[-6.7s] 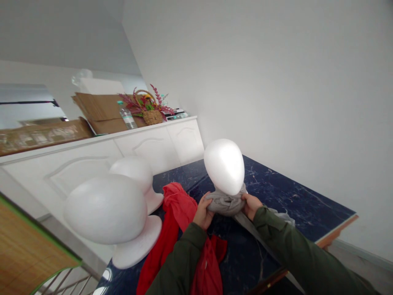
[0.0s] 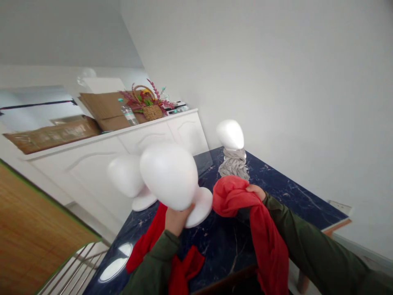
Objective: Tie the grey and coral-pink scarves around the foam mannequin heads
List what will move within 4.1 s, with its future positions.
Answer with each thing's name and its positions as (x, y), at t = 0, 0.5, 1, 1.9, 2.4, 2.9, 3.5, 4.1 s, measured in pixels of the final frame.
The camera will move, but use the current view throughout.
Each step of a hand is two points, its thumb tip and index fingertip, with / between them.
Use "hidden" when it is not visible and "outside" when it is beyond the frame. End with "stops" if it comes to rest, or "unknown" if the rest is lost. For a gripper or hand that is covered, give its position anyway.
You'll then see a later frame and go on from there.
white foam mannequin head: (174, 181) (193, 184) (184, 184) stops
coral-pink scarf: hidden (250, 224) (204, 287) (189, 255) (158, 266) (140, 268) (158, 261) (157, 217)
left hand: (191, 204)/(183, 195) (202, 215)/(190, 200) (201, 284)/(210, 265) (153, 240)/(162, 234) (140, 257)/(153, 243) (136, 245)/(143, 229) (136, 247)/(143, 236) (143, 256)/(147, 239)

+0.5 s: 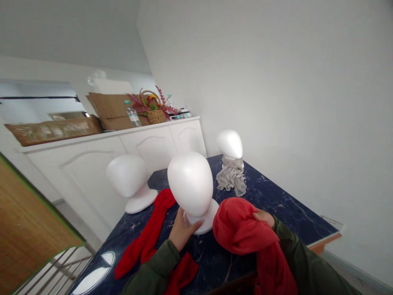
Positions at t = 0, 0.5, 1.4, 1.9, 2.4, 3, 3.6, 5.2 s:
coral-pink scarf: (247, 231) (208, 281) (196, 250) (178, 250) (169, 250) (179, 249) (180, 206) (181, 141)
left hand: (199, 222)/(187, 206) (197, 289)/(207, 270) (150, 244)/(159, 238) (138, 258)/(152, 244) (134, 246)/(142, 230) (133, 249)/(141, 238) (141, 258)/(146, 241) (83, 96)/(80, 85)
right hand: (253, 216)/(236, 215) (214, 274)/(204, 280) (229, 240)/(227, 241) (209, 215)/(201, 214) (193, 238)/(188, 216) (202, 214)/(212, 204) (215, 177)/(209, 178) (225, 168)/(218, 173)

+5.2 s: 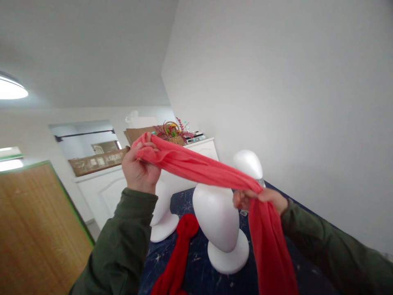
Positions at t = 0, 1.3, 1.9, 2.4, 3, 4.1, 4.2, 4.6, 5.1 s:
white foam mannequin head: (219, 221) (219, 221) (219, 221) (219, 221) (219, 221) (299, 178) (291, 178) (271, 179) (262, 183)
coral-pink scarf: (215, 174) (197, 250) (220, 274) (216, 269) (221, 261) (295, 205) (291, 204) (275, 202) (268, 205)
dark red scarf: (178, 258) (178, 258) (178, 258) (178, 258) (178, 258) (178, 258) (178, 258) (178, 258) (146, 277)
left hand: (142, 144)/(142, 138) (183, 254)/(188, 241) unknown
right hand: (259, 199)/(251, 203) (250, 261)/(251, 258) (231, 257)/(234, 259) (217, 282)/(223, 268) (239, 258)/(242, 249) (303, 212)/(308, 208) (302, 210)/(309, 207) (282, 207)/(293, 205) (269, 214)/(281, 206)

